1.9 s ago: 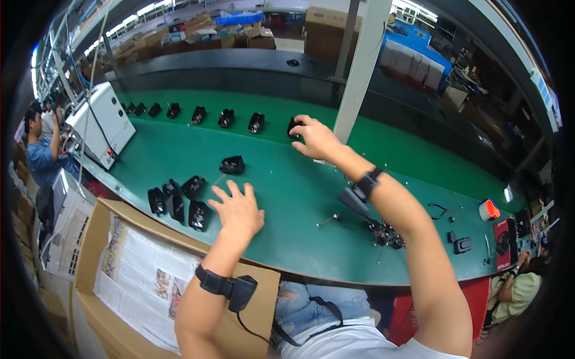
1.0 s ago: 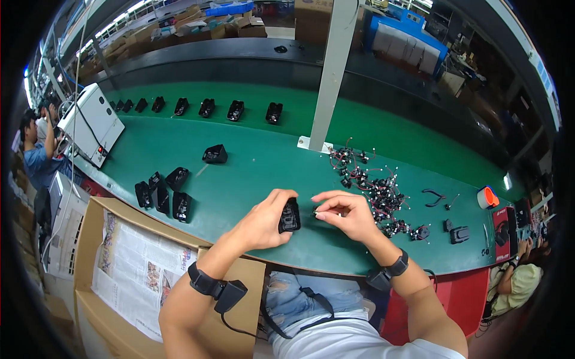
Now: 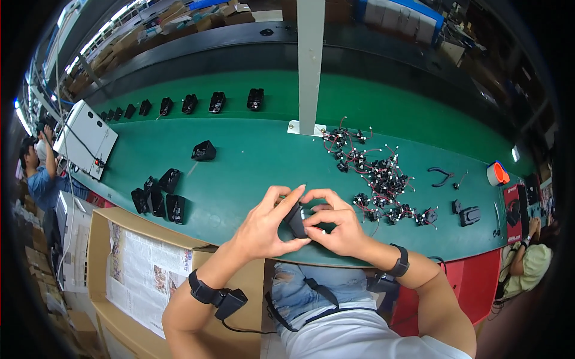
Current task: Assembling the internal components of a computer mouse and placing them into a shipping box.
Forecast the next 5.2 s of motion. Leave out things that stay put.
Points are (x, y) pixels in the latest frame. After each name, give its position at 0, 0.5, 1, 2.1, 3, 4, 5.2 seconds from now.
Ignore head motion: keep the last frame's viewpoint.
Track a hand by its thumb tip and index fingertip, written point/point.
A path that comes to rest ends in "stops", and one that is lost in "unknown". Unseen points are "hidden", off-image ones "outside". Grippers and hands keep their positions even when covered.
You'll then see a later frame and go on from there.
black plastic mouse housing: (297, 221) (290, 232) (293, 237) hidden (251, 105) stops
black plastic mouse housing: (204, 151) (204, 151) (204, 151) (206, 157) (250, 182) (278, 209) (290, 212)
small wired component: hidden hidden hidden hidden (333, 152) (315, 197) (310, 199)
left hand: (303, 236)/(302, 184) (320, 244)/(308, 194) (322, 241)/(302, 208) (236, 174)/(215, 147) (260, 187)/(250, 169) (280, 226)/(280, 183) (296, 229)/(288, 182)
right hand: (306, 229)/(303, 224) (315, 232)/(306, 234) (321, 219)/(311, 229) (269, 113)/(271, 99) (333, 154)/(329, 145) (311, 203)/(317, 193) (315, 202)/(314, 195)

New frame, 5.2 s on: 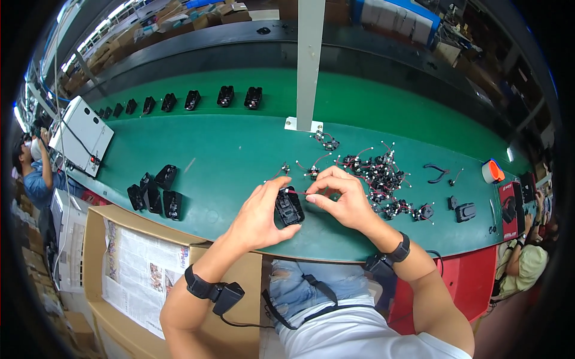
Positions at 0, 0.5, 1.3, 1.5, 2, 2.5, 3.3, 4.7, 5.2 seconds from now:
black plastic mouse housing: (288, 207) (298, 211) (304, 207) (307, 210) (307, 214) (299, 213) (306, 208) (239, 200) (265, 97)
small wired component: (307, 194) (301, 219) (304, 216) (306, 219) (304, 224) (302, 226) (301, 220) hidden hidden
left hand: (294, 224)/(286, 177) (301, 236)/(297, 185) (306, 234)/(295, 183) (306, 239)/(300, 189) (303, 242)/(299, 195) (303, 238)/(292, 191) (307, 238)/(298, 185) (279, 188)/(264, 143) (216, 184)/(202, 169)
right hand: (312, 197)/(311, 191) (309, 220)/(304, 218) (311, 215)/(308, 214) (315, 217)/(310, 215) (313, 224)/(309, 221) (310, 223)/(307, 223) (307, 218)/(322, 217) (289, 197)/(282, 183) (271, 106)/(272, 98)

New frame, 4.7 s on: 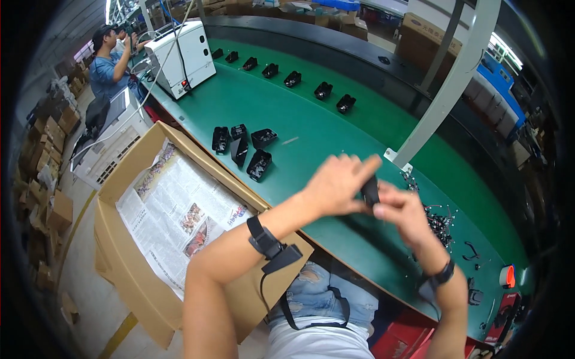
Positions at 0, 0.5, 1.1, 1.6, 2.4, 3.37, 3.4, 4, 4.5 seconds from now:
black plastic mouse housing: (370, 191) (376, 121) (368, 113) stops
black plastic mouse housing: (259, 165) (263, 167) (261, 166) (340, 213) (369, 213) (380, 217) (380, 217) (378, 233) (379, 168)
small wired component: hidden hidden (370, 203) (387, 206) (370, 225) (367, 225) (367, 226) hidden hidden
left hand: (364, 200)/(375, 158) (301, 170)/(293, 150) (283, 171)/(278, 154) (328, 225)/(348, 190) (355, 235)/(369, 192) (363, 237)/(378, 196) (363, 237)/(378, 196) (372, 249)/(387, 206) (329, 164)/(323, 135)
right hand: (373, 211)/(370, 197) (372, 130)/(375, 123) (364, 208)/(376, 196) (385, 209)/(386, 206) (372, 229)/(375, 222) (369, 232)/(373, 221) (370, 232)/(374, 220) (375, 240)/(369, 237) (372, 185)/(377, 176)

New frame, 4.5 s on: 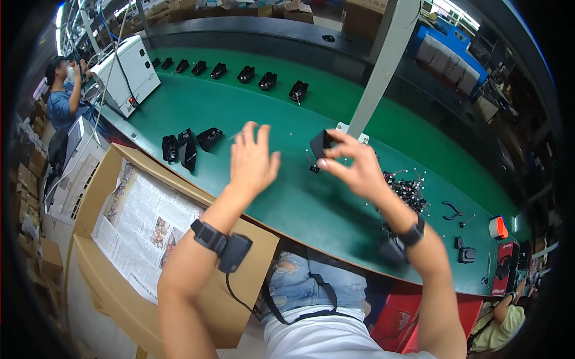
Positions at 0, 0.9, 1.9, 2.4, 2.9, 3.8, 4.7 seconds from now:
black plastic mouse housing: (323, 146) (322, 92) stops
black plastic mouse housing: (209, 138) (233, 137) (333, 202) (337, 207) (346, 207) (317, 160) (322, 104)
black plastic mouse housing: (188, 155) (188, 155) (188, 155) (188, 155) (188, 155) (188, 155) (290, 168)
small wired component: (314, 168) (314, 168) (342, 207) (334, 224) hidden hidden hidden
left hand: (277, 152)/(265, 126) (249, 158)/(239, 135) (315, 219)/(327, 188) (314, 226)/(325, 201) (331, 204)/(332, 198) (264, 143)/(257, 136) (290, 181)/(291, 153)
right hand: (322, 165)/(326, 155) (304, 148)/(324, 142) (343, 209)/(342, 202) (336, 226)/(335, 220) (330, 238)/(331, 224) (325, 179)/(321, 166) (326, 125)/(326, 117)

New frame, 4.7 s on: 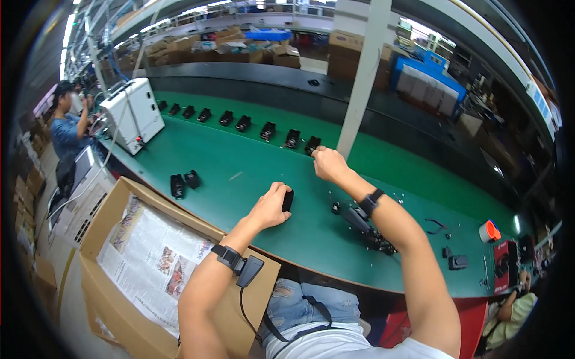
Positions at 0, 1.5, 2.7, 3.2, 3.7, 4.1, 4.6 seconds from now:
black plastic mouse housing: (313, 145) (321, 137) stops
black plastic mouse housing: (287, 201) (321, 225) (327, 225) (325, 219) (329, 221) (325, 215) (327, 226)
small wired component: (336, 208) (325, 228) (321, 237) (324, 234) (323, 239) hidden hidden
left hand: (287, 214)/(288, 189) (320, 234)/(319, 221) (322, 248)/(325, 212) (319, 246)/(323, 207) (320, 249)/(327, 210) (321, 240)/(324, 197) (330, 251)/(323, 212)
right hand: (318, 163)/(317, 156) (330, 229)/(332, 225) (325, 240)/(329, 236) (329, 237)/(333, 233) (325, 239)/(328, 235) (325, 237)/(321, 230) (333, 242)/(327, 240)

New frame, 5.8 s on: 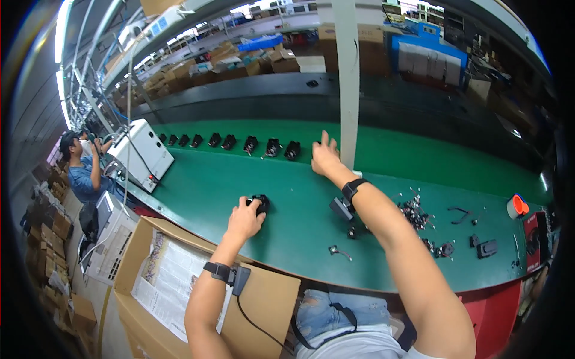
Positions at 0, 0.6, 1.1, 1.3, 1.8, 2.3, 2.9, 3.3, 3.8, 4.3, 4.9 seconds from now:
black plastic mouse housing: (251, 205) (303, 221) (318, 241) (330, 241) (334, 242) (332, 245) (329, 250) (319, 231) (326, 148) (316, 154) (316, 154)
black plastic mouse housing: (261, 203) (304, 204) (302, 204) (302, 204) (302, 204) (302, 204) (302, 204) (302, 204) (309, 222) (314, 222) (319, 236)
left hand: (263, 215)/(256, 201) (305, 231)/(298, 200) (319, 259)/(320, 223) (330, 262)/(327, 223) (335, 265)/(332, 224) (333, 264)/(337, 225) (346, 264)/(339, 224) (335, 235)/(320, 205) (317, 230)/(307, 211) (303, 233)/(312, 207) (315, 246)/(317, 223)
right hand: (317, 159)/(317, 145) (336, 255)/(331, 250) (333, 256)/(332, 252) (337, 249)/(340, 244) (335, 254)/(338, 248) (334, 256)/(336, 251) (344, 258)/(337, 258) (335, 230)/(330, 236) (324, 159)/(324, 154) (360, 204)/(358, 199) (355, 222)/(350, 217)

